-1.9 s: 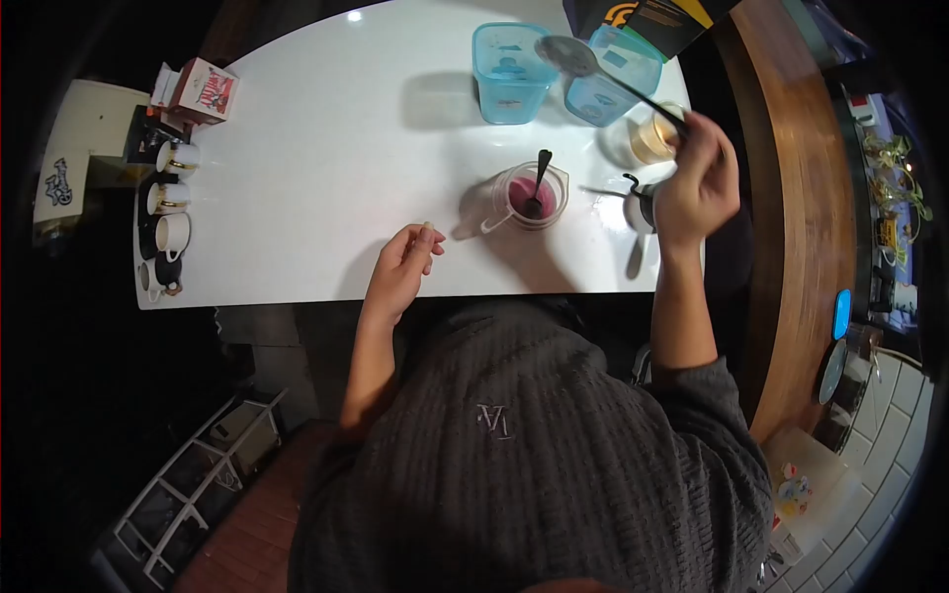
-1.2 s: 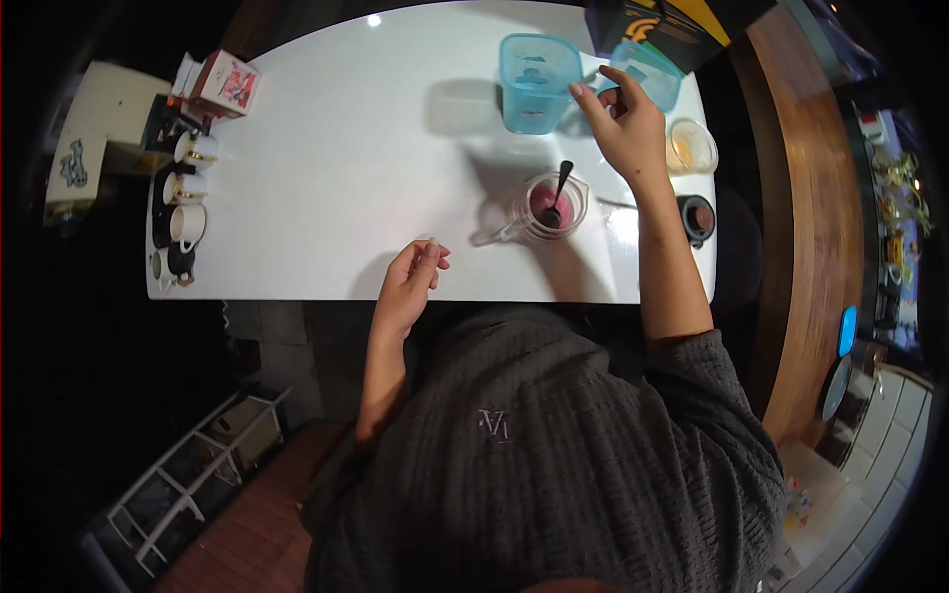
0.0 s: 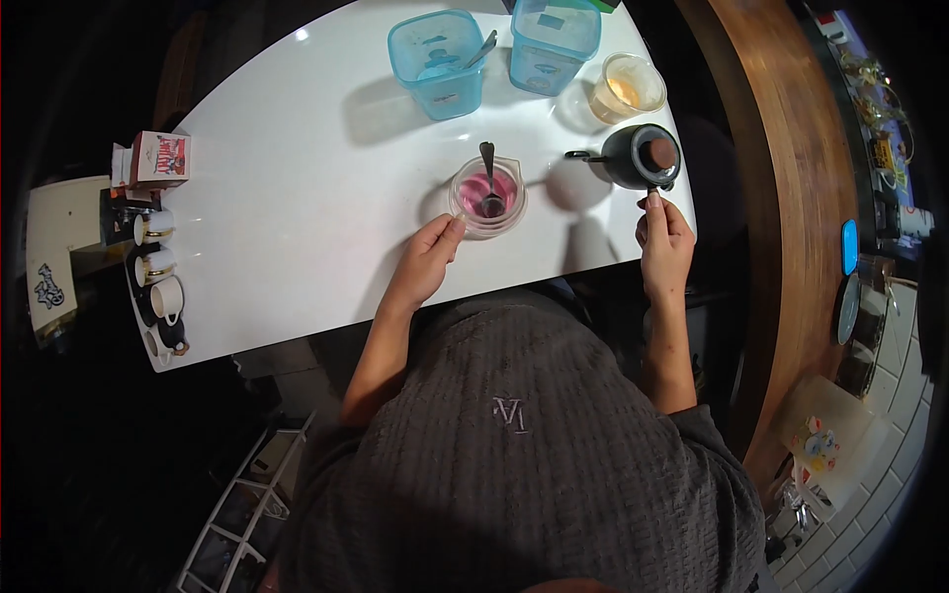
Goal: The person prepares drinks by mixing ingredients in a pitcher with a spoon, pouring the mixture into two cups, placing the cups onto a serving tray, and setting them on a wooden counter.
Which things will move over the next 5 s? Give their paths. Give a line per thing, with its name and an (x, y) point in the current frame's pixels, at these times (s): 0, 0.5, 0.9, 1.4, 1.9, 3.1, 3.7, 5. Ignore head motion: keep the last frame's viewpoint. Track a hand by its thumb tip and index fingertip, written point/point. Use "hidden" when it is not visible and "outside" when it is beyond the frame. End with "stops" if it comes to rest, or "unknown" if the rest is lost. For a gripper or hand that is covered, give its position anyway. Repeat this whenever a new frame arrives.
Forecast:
small metal stirring spoon: (491, 178) (466, 179) (454, 179) (452, 181) (452, 183) (454, 185) (456, 184) (451, 192)
small glass pitcher: (488, 196) (461, 200) (448, 199) (447, 200) (447, 202) (447, 203) (453, 200) (445, 214)
black gooseneck kettle: (641, 157) (590, 125) (565, 118) stops
left hand: (458, 223)/(459, 244) (430, 224)/(437, 246) (420, 225)/(428, 245) (419, 229)/(428, 247) (418, 230)/(428, 246) (419, 232)/(426, 249) (425, 234)/(431, 254) (417, 239)/(426, 256)
right hand: (654, 197)/(637, 205) (608, 180)/(606, 172) (586, 173)/(590, 163) stops

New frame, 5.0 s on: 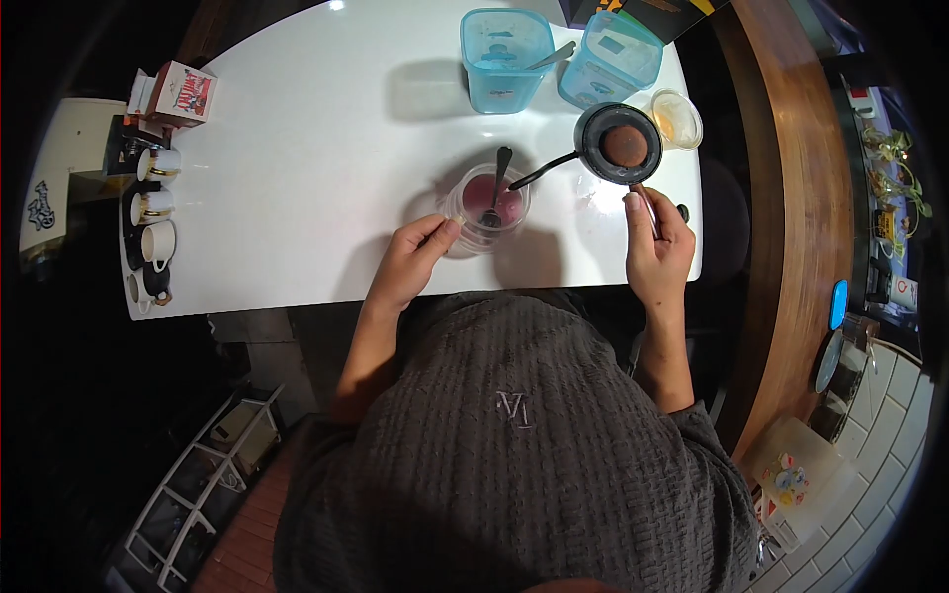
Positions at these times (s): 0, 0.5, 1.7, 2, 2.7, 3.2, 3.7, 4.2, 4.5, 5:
small metal stirring spoon: (497, 185) (498, 194) (507, 179) (498, 186) (506, 182) (524, 181) (529, 172) (525, 170) (526, 171) (532, 186)
small glass pitcher: (488, 206) (486, 220) (501, 192) (489, 202) (498, 198) (517, 198) (519, 192) (517, 189) (518, 190) (523, 198)
black gooseneck kettle: (617, 144) (619, 143) (619, 146) (618, 146) (618, 154) (634, 163) (656, 182) stops
left hand: (454, 225)/(458, 244) (454, 230)/(458, 245) (462, 225)/(470, 241) (456, 227)/(463, 241) (466, 225)/(474, 239) (480, 220)/(481, 239) (486, 213)/(487, 233) (483, 211)/(485, 229) (485, 212)/(485, 231) (489, 221)/(489, 241)
right hand: (632, 198)/(632, 191) (631, 199)/(633, 192) (634, 201)/(634, 194) (631, 200)/(633, 193) (631, 210)/(634, 202) (644, 219)/(645, 211) (670, 220)/(649, 232) (662, 221)/(644, 231) (660, 218)/(644, 224) (580, 192)/(602, 158)

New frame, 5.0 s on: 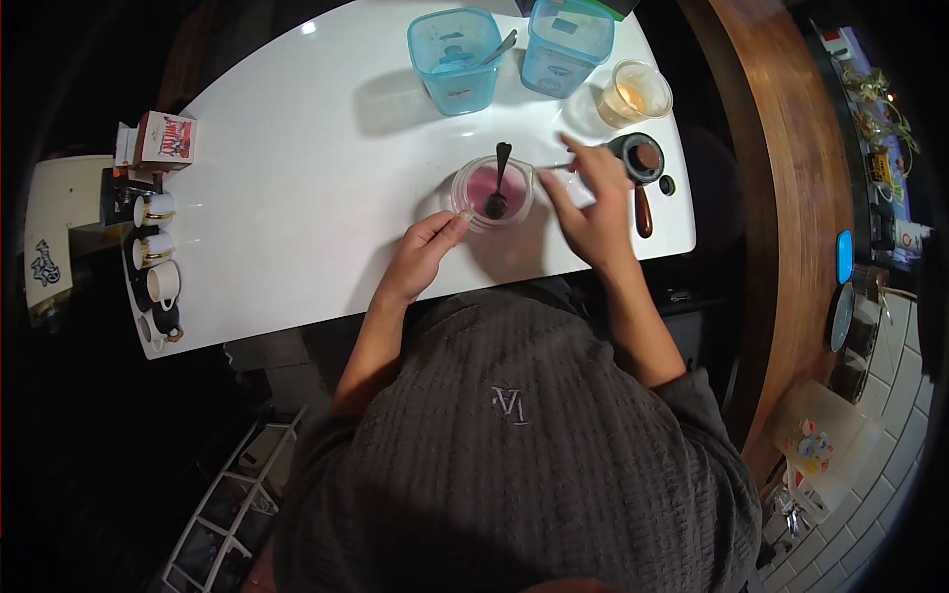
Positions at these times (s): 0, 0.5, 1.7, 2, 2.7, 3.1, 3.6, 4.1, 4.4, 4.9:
small metal stirring spoon: (500, 179) (481, 202) (472, 194) (452, 196) (469, 180) (474, 191) (466, 177) (468, 184) (471, 179) (467, 167)
small glass pitcher: (492, 193) (471, 201) (462, 198) (462, 197) (450, 194) (441, 187) stops
left hand: (462, 220)/(466, 239) (447, 233)/(456, 246) (435, 227)/(443, 250) (435, 227)/(445, 248) (432, 228)/(438, 244) (430, 228)/(425, 239) (436, 227)/(428, 238) stops
right hand: (544, 177)/(561, 140) (487, 186)/(492, 176) (484, 197)/(474, 182) (478, 200)/(470, 187) (493, 192)/(477, 175) (493, 181)/(487, 175) (489, 196)/(477, 179) (492, 187)/(482, 172) (493, 193)/(481, 180) (491, 190)/(482, 169)

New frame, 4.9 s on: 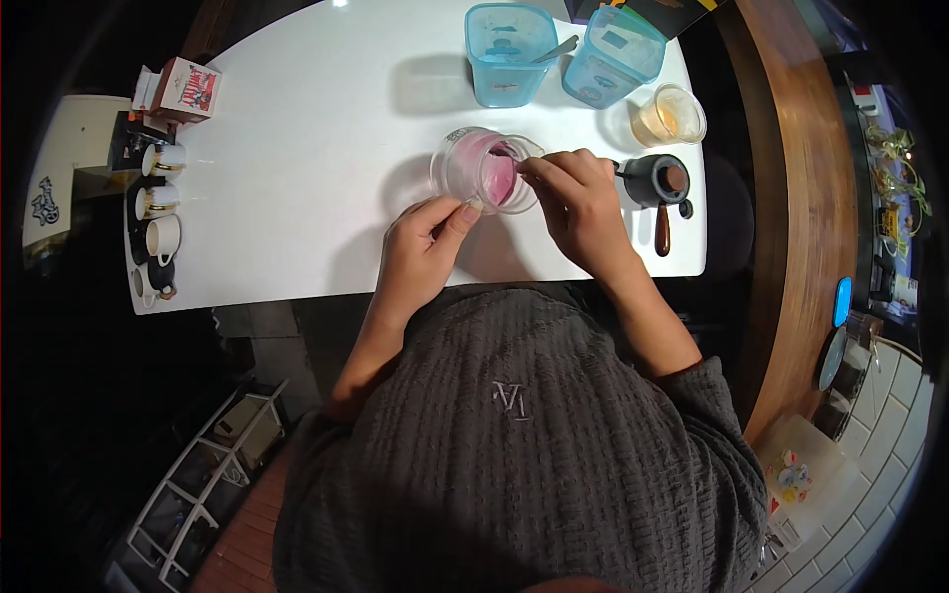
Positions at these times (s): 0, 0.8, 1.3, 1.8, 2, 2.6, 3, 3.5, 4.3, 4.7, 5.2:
small metal stirring spoon: (516, 160) (549, 185) (586, 201) (602, 207) stops
small glass pitcher: (486, 172) (476, 166) (467, 160) (451, 163) (456, 170) (540, 240) (641, 368) (708, 435) (663, 428) (630, 416) (629, 421)
large floral plastic jug: (805, 470) (805, 470) (805, 470) (805, 470) (805, 470) (805, 470) (805, 470) (809, 467) (781, 451) (765, 420) (771, 398)
left hand: (475, 209)/(462, 220) (460, 195)/(458, 210) (440, 187)/(447, 209) (413, 190)/(413, 214) (417, 197)/(417, 219) (490, 267)/(488, 288) (593, 386)/(581, 401) (678, 441)/(658, 448) (620, 430)/(600, 430) (576, 431)/(571, 422) (581, 439)/(569, 431)
right hand: (533, 187)/(529, 165) (563, 234)/(569, 219) (613, 241)/(612, 226) (615, 236)/(613, 231) (604, 237)/(611, 237) (607, 247)/(618, 239) (743, 451)/(743, 449) (793, 538)/(791, 519) (833, 564)/(841, 512) unknown

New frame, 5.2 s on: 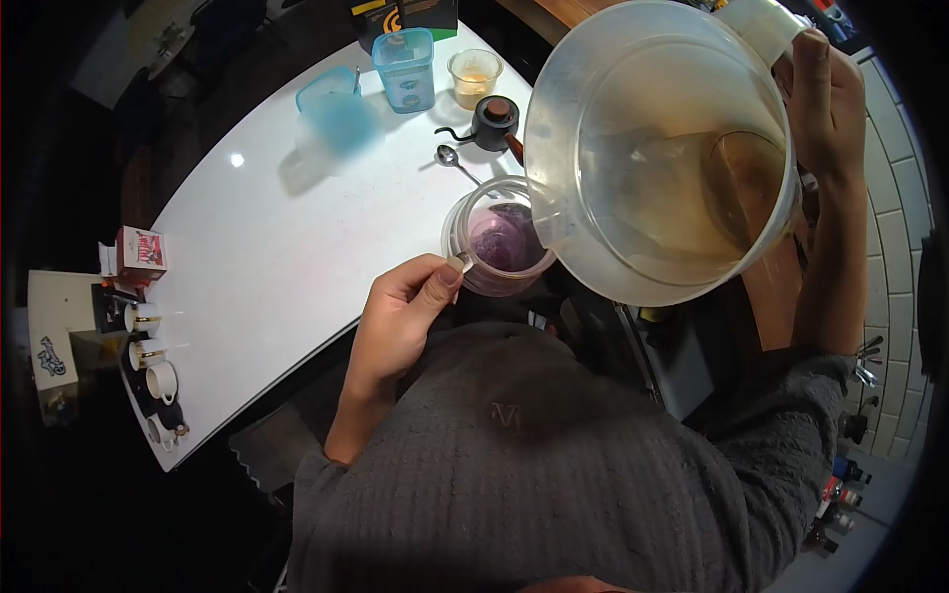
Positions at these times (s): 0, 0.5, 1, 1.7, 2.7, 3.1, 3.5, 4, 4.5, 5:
small glass pitcher: (500, 236) (516, 245) (517, 253) hidden (496, 256) (502, 251) (511, 246) (518, 241) (524, 239) (530, 241)
left hand: (455, 267)/(465, 287) (471, 275)/(476, 299) (477, 279)/(483, 308) unknown
right hand: (807, 43)/(785, 77) (783, 24)/(748, 14) (781, 21)/outside (769, 13)/outside (761, 14)/outside (765, 19)/(728, 1) (770, 28)/(736, 16) (779, 32)/(744, 16) (788, 37)/(750, 19) (786, 45)/(778, 65)

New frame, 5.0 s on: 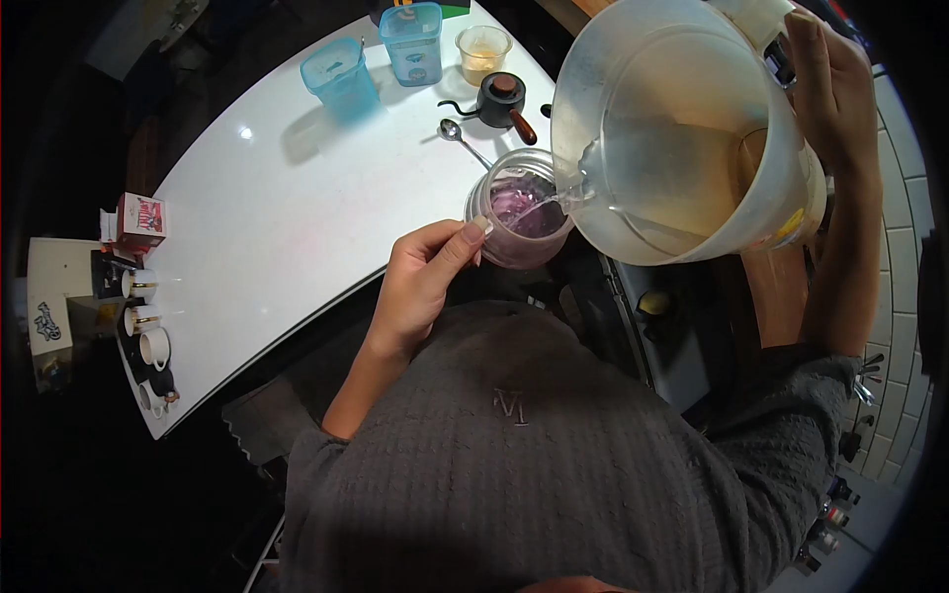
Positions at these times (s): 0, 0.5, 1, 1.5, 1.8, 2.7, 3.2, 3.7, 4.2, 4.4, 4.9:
small glass pitcher: (520, 209) (525, 211) (545, 204) (560, 190) (571, 181) (593, 200) (596, 221) (585, 239) (544, 236) (529, 226) (502, 199)
large floral plastic jug: (687, 133) (706, 145) (734, 165) (752, 176) (759, 177) (782, 201) (782, 215) (775, 221) (737, 201) (712, 176) (692, 149)
left hand: (476, 228)/(485, 253) (478, 232)/(488, 254) (491, 215)/(498, 245) (509, 188)/(510, 217) (522, 174)/(519, 204) (547, 197)/(546, 226) (551, 224)/(550, 250) (540, 249)/(538, 279) (497, 247)/(502, 271) (478, 235)/(485, 263) (443, 208)/(453, 241)
right hand: (796, 21)/(790, 46) (792, 20)/(798, 56) (797, 51)/(794, 76) (821, 74)/(825, 118) (834, 87)/(836, 137) (858, 119)/(845, 137) (864, 124)/(866, 165) (866, 124)/(864, 158) (849, 91)/(837, 115) (840, 72)/(825, 103) (826, 71)/(805, 103)

